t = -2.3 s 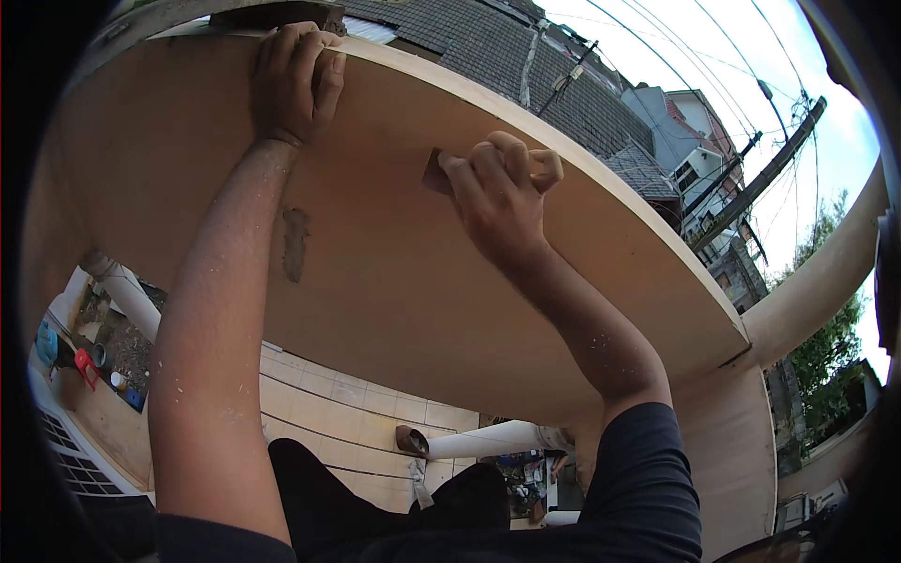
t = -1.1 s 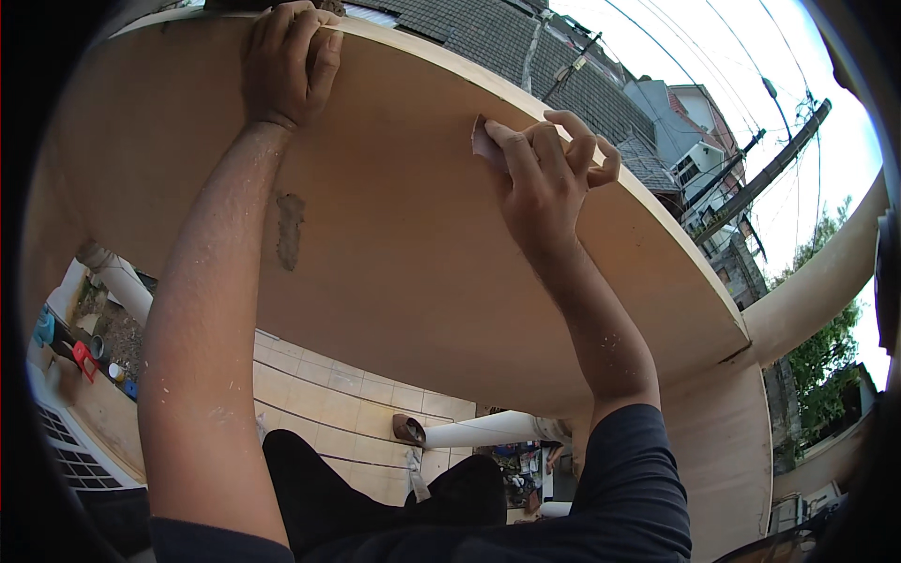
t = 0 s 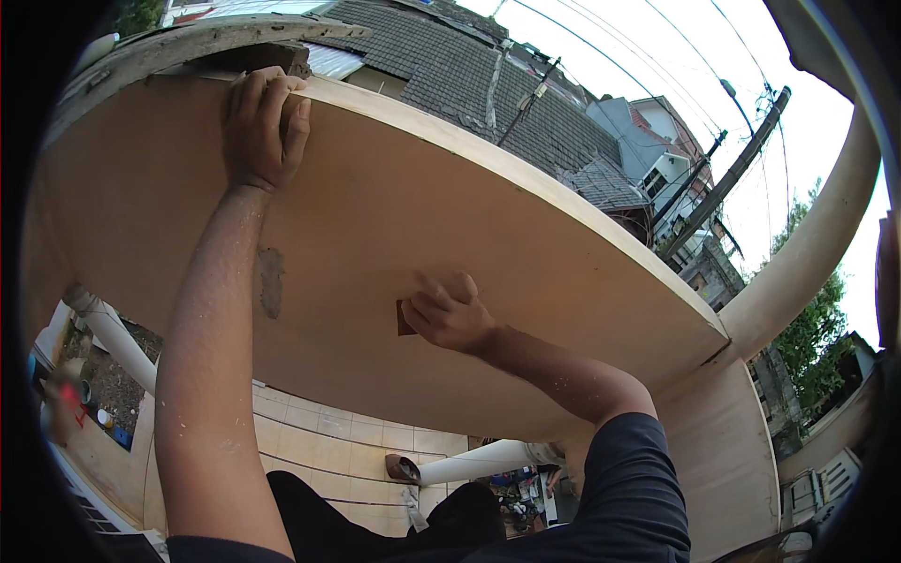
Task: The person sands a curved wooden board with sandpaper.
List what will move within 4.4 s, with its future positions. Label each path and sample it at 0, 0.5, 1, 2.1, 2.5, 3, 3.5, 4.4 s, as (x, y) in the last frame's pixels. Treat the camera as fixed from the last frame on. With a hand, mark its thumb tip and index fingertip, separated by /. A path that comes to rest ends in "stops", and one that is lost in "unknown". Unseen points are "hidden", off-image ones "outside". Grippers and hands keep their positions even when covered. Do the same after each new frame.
small reddish-brown sandpaper piece: (407, 317) (414, 296) (501, 191) (455, 254) (467, 242) (489, 240) (461, 325) (488, 238)
left hand: (303, 96)/(298, 77) (293, 98)/(291, 85) (410, 152)/(408, 119) (400, 149)/(398, 110) (410, 150)/(407, 108) (409, 161)/(408, 116) (413, 167)/(409, 122) (404, 154)/(399, 110)
right hand: (422, 298)/(419, 293) (429, 288)/(428, 288) (497, 206)/(501, 205) (472, 259)/(472, 257) (475, 256)/(474, 247) (494, 251)/(495, 246) (470, 322)/(470, 317) (500, 241)/(501, 241)

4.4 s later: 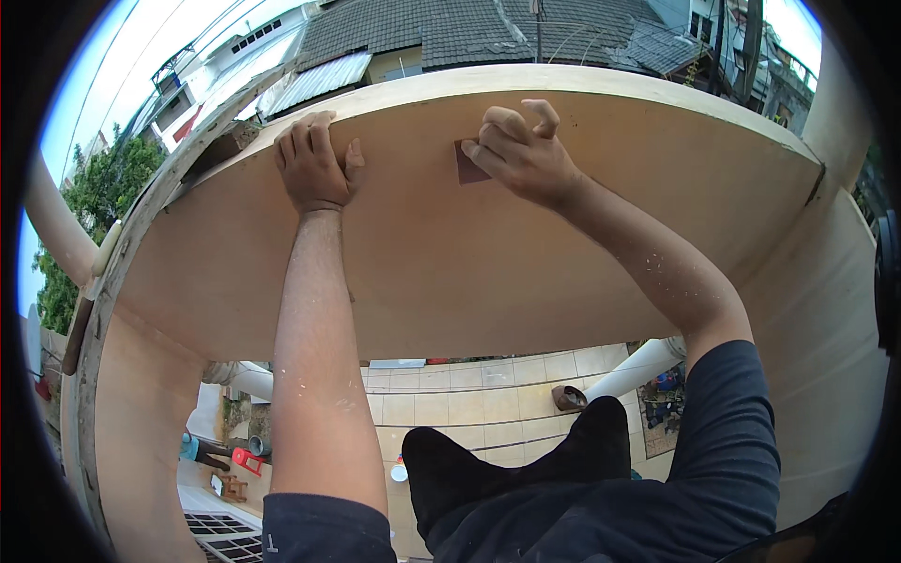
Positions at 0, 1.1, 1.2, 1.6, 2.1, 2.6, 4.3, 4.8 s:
small reddish-brown sandpaper piece: (470, 162) (510, 269) (495, 197) (498, 271) (512, 142) (528, 211) (565, 149) (560, 210)
right hand: (484, 159)/(484, 158) (518, 261)/(521, 260) (509, 195)/(511, 198) (512, 265)/(508, 260) (526, 144)/(522, 140) (533, 212)/(535, 209) (578, 146)/(568, 128) (571, 204)/(568, 195)

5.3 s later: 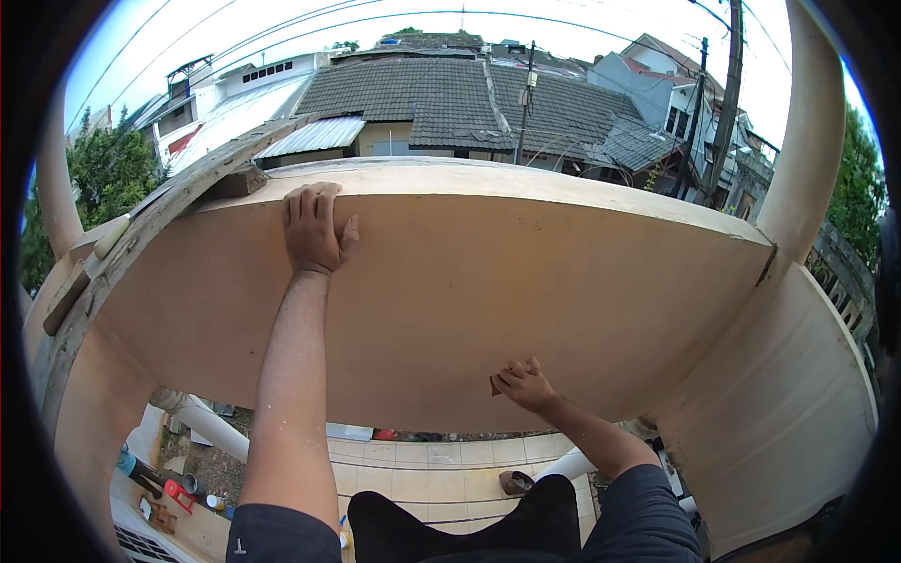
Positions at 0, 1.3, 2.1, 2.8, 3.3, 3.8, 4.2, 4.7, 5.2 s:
small reddish-brown sandpaper piece: (497, 384) (521, 287) (505, 446) (516, 448) (510, 445) (514, 454) (511, 472) (497, 466) (503, 448)
left hand: (357, 213)/(338, 185) (348, 216)/(328, 188) (377, 242)/(349, 214) (527, 452)/(519, 436) (512, 447)/(508, 442) (515, 453)/(510, 445) (518, 460)/(510, 452) (508, 452)/(501, 451) (518, 454)/(514, 441)
right hand: (510, 377)/(499, 370) (530, 291)/(523, 277) (503, 450)/(500, 442) (524, 448)/(521, 443) (527, 447)/(521, 438) (534, 446)/(530, 444) (523, 454)/(519, 456) (516, 457)/(512, 455) (519, 444)/(513, 446)

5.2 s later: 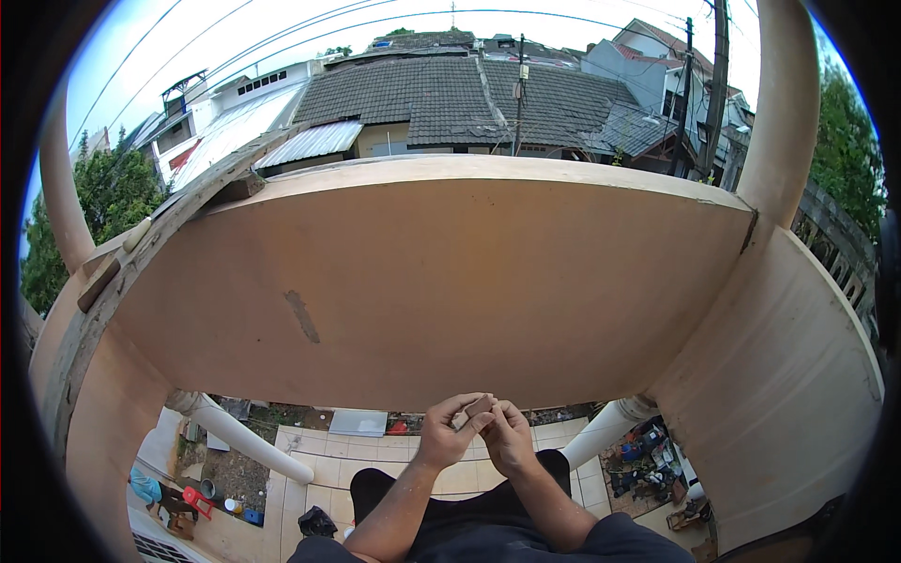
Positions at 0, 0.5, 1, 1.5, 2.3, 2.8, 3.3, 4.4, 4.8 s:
small reddish-brown sandpaper piece: (479, 410) (425, 353) (432, 226) (485, 267) (463, 202) (464, 289) (458, 236) (428, 165) (455, 264)
left hand: (490, 413)/(487, 402) (412, 351)/(420, 340) (431, 230)/(440, 214) (476, 269)/(491, 258) (461, 208)/(456, 204) (458, 282)/(464, 276) (445, 237)/(456, 228) (424, 176)/(433, 167) (448, 257)/(451, 250)
right hand: (495, 407)/(489, 409) (518, 146)/(529, 138) (506, 133)/(523, 127) (505, 134)/(514, 140) (510, 132)/(518, 154) (510, 134)/(517, 152) (513, 132)/(524, 156) (476, 150)/(498, 133) (476, 154)/(497, 140)

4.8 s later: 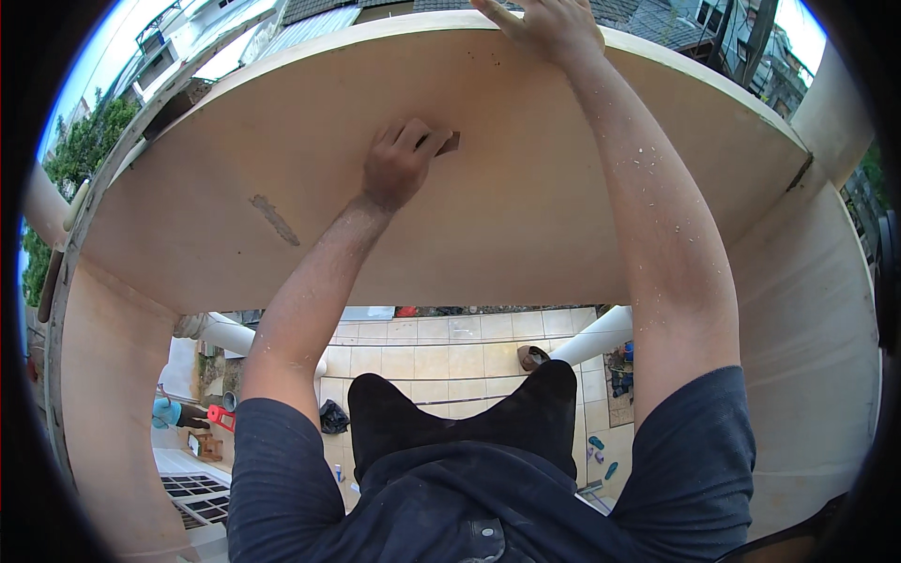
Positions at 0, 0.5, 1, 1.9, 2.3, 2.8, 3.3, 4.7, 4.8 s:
small reddish-brown sandpaper piece: (446, 142) (438, 180) (416, 72) (427, 211) (371, 43) (409, 166) (402, 211) (373, 173) (384, 207)
left hand: (438, 134)/(442, 124) (426, 177)/(437, 170) (413, 77)/(409, 68) (415, 202)/(430, 194) (367, 60)/(378, 46) (398, 161)/(409, 153) (389, 203)/(399, 195) (357, 174)/(370, 160) (366, 203)/(381, 192)
right hand: (473, 3)/outside (468, 0)/outside (472, 4)/outside (463, 24)/outside (466, 13)/outside stops

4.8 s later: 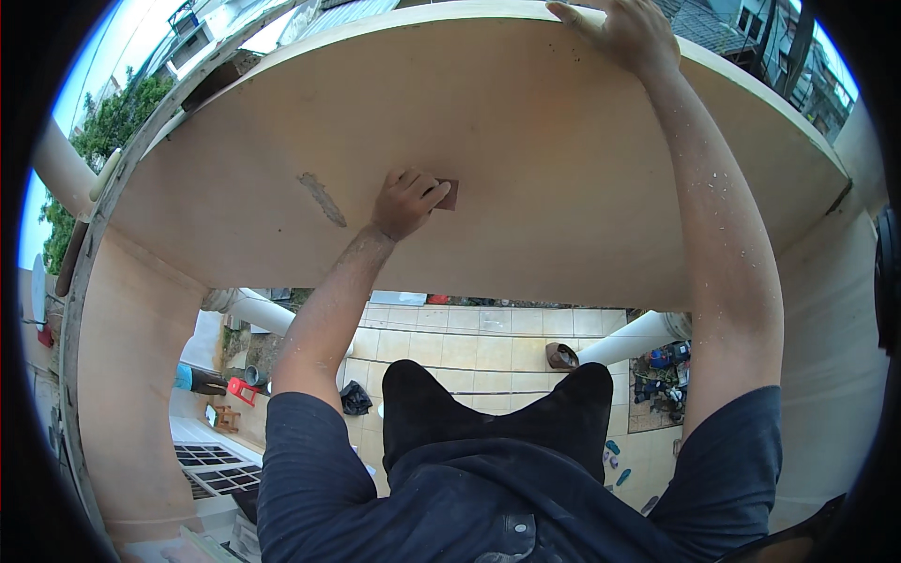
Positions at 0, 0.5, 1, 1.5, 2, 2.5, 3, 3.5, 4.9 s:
small reddish-brown sandpaper piece: (445, 194) (402, 47) (426, 155) (432, 195) (359, 35) (424, 198) (387, 124) (370, 65) (391, 146)
left hand: (426, 188)/(444, 178) (391, 53)/(398, 42) (409, 153)/(421, 150) (415, 199)/(427, 193) (357, 50)/(361, 37) (408, 193)/(421, 190) (382, 133)/(387, 119) (369, 68)/(368, 62) (380, 151)/(384, 147)
right hand: (551, 8)/(585, 4) (558, 5)/(588, 5) (561, 6)/(589, 7) (562, 7)/(588, 5) (564, 10)/(589, 7) (563, 14)/(589, 13) (559, 12)/(589, 14) (565, 10)/(595, 14) (568, 18)/outside

